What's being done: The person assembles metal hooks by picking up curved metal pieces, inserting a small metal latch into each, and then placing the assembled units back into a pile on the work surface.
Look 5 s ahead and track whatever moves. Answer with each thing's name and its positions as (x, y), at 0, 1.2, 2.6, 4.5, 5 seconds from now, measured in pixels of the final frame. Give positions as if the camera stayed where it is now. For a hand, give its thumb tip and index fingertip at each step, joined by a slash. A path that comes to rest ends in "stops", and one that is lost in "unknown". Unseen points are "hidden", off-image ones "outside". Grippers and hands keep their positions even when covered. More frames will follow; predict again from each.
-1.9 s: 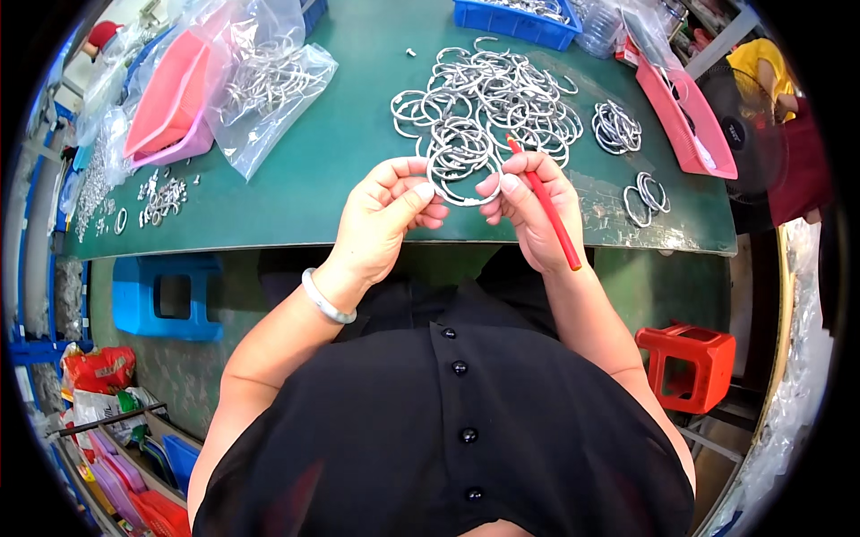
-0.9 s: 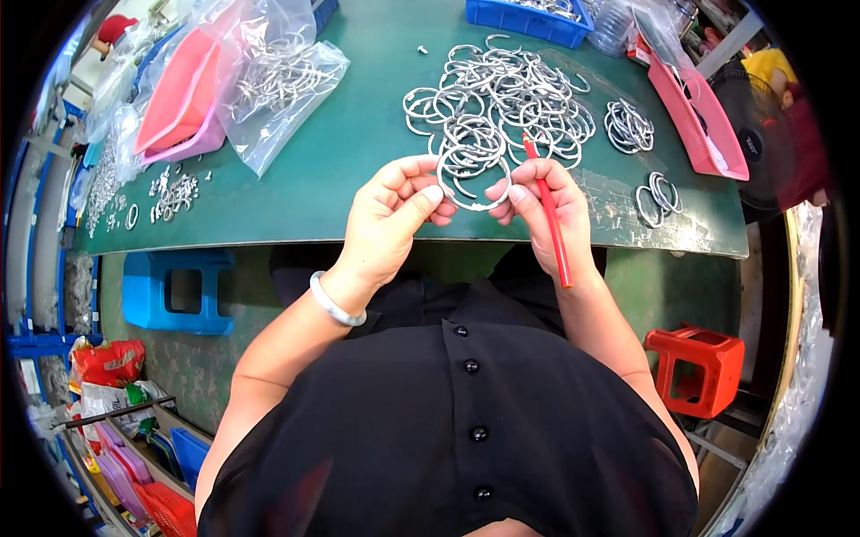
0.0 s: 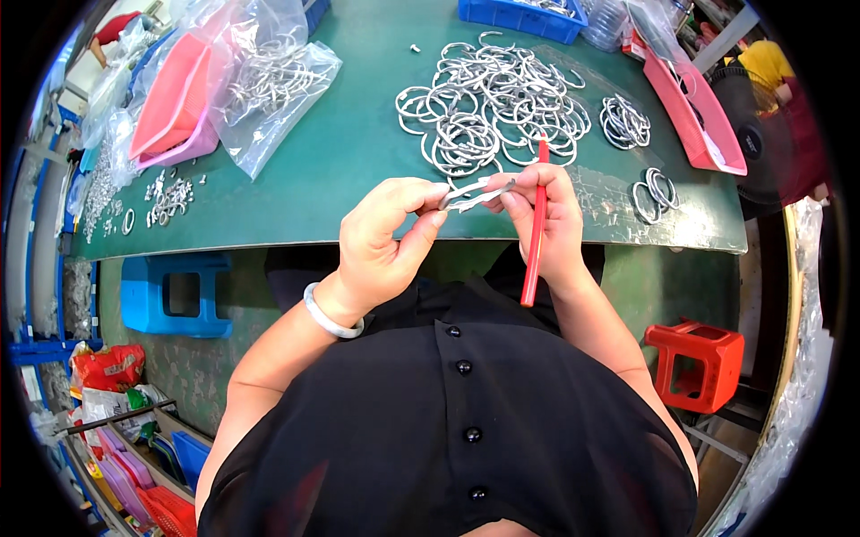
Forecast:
red pencil: (537, 223) (525, 223) (534, 207) stops
hinged silver metal ring: (477, 193) (451, 199) (315, 37) hidden hidden
left hand: (430, 212)/(439, 185) (446, 209)/(449, 192) (301, 56)/(295, 42) (233, 26)/(233, 25) outside
right hand: (507, 192)/(518, 177) (484, 205)/(505, 180) (523, 191)/(522, 180) stops

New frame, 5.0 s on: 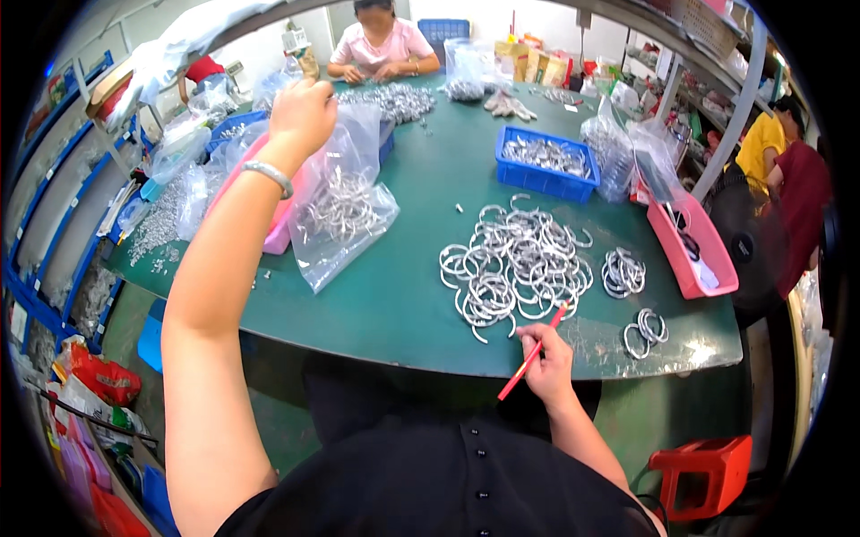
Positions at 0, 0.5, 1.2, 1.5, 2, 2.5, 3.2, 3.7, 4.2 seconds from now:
red pencil: (533, 352) (533, 355) (533, 354) (541, 352) (545, 353) (550, 339) (541, 346) (538, 346) (547, 352)
hinged silver metal ring: (457, 263) (457, 263) (453, 252) (468, 287) (499, 364) (497, 326) (480, 325) (476, 329) (462, 340)
left hand: (330, 96)/(328, 91) (444, 250)/(433, 253) (454, 237)/(451, 239) (492, 294)/(492, 286) (479, 374)/(488, 371) (474, 342)/(483, 317) (454, 327)/(464, 331) (452, 333)/(463, 336) (454, 339)/(455, 346)
right hand: (527, 338)/(527, 332) (525, 341)/(526, 334) (525, 338)/(525, 333) (533, 334)/(531, 329) (519, 342)/(522, 333) (519, 324)/(532, 310) (512, 331)/(519, 314) (505, 334)/(513, 316) (526, 326)/(518, 316)

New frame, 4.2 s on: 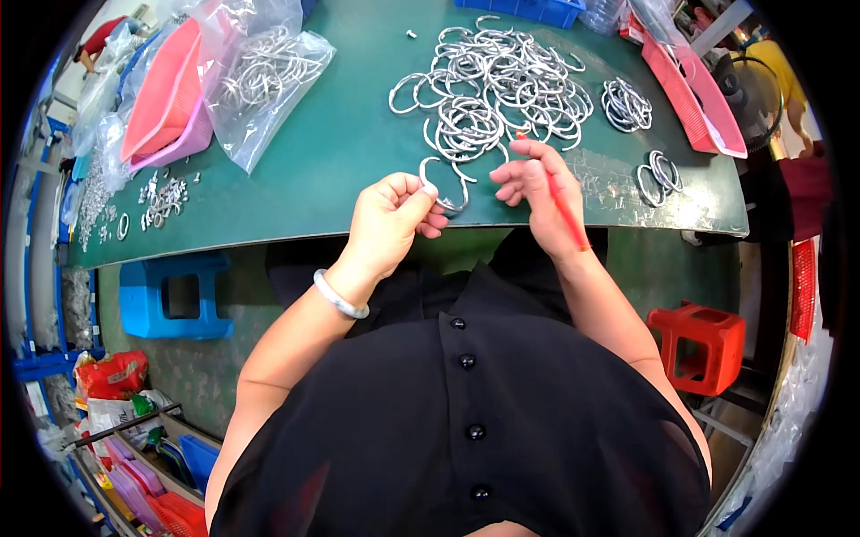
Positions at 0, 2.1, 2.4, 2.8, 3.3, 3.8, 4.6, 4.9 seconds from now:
red pencil: (556, 192) (545, 215) (543, 216) (544, 217) (544, 218) (573, 187) (557, 162) (526, 156)
left hand: (432, 185)/(435, 194) (428, 189)/(431, 200) (427, 188)/(430, 199) (426, 188)/(430, 199) (427, 187)/(431, 198) (414, 183)/(425, 194) (419, 174)/(439, 172) (426, 182)/(448, 183)
right hand: (526, 158)/(512, 147) (500, 206)/(506, 210) (498, 210)/(504, 212) (499, 210)/(505, 213) (500, 211)/(504, 213) (571, 156)/(543, 184) (500, 176)/(496, 177) (467, 178)/(468, 176)

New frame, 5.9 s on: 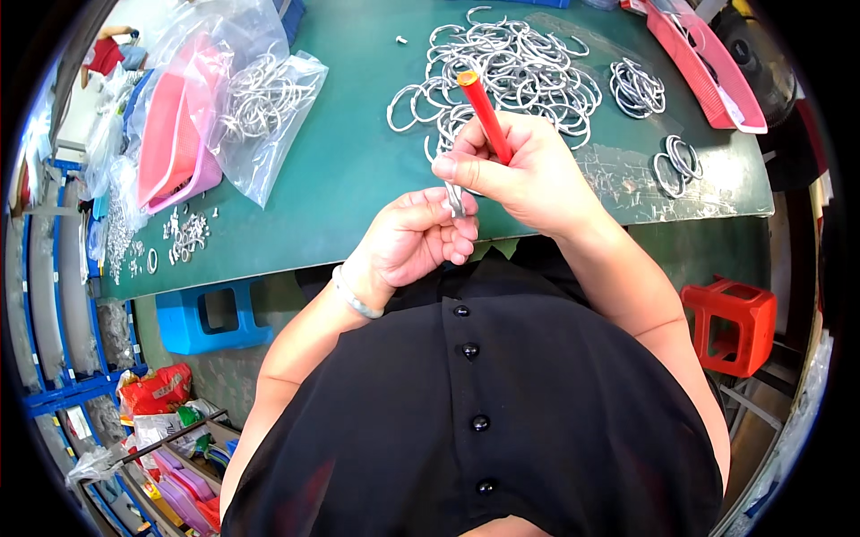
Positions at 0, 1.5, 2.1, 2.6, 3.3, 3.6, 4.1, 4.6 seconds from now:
red pencil: (490, 126) (561, 126) (656, 65) (535, 167) (565, 136) (557, 141) stops
hinged silver metal ring: (453, 185) (493, 133) (643, 83) (636, 83) stops
hinged silver metal ring: hidden hidden (565, 121) (559, 124) (478, 129) (467, 134) stops
left hand: (447, 194)/(468, 205) (433, 158)/(452, 161) (416, 175)/(425, 173) unknown
right hand: (446, 170)/(454, 169) (526, 140)/(524, 149) (646, 73)/(654, 73) (558, 158)/(548, 151) (528, 139)/(515, 140) (516, 146)/(501, 150) (511, 152)/(498, 158) (511, 156)/(499, 160)

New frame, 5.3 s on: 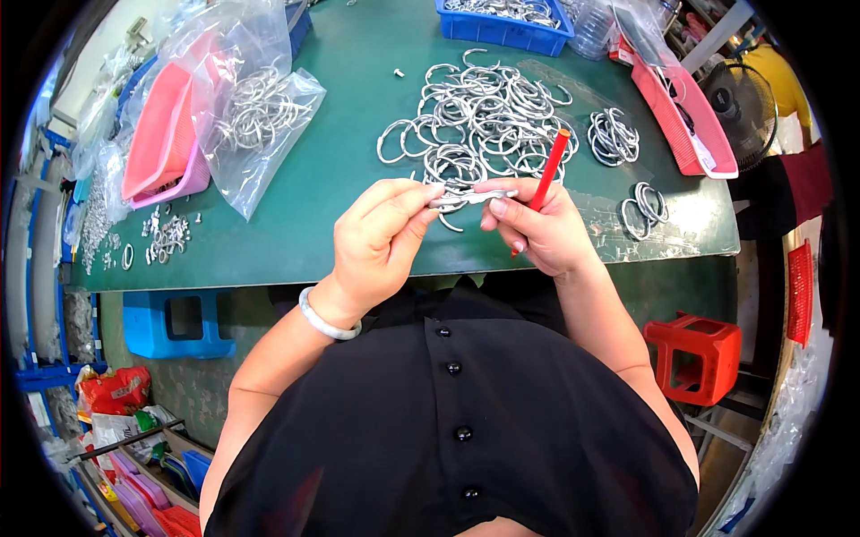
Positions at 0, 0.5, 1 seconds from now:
red pencil: (542, 191) (528, 224) (474, 298)
hinged silver metal ring: (468, 196) (440, 196) (416, 222)
left hand: (428, 208)/(440, 188) (419, 199)/(433, 182) (416, 190)/(430, 173)
right hand: (496, 202)/(477, 192) (478, 226)/(471, 210) (475, 250)/(456, 232)

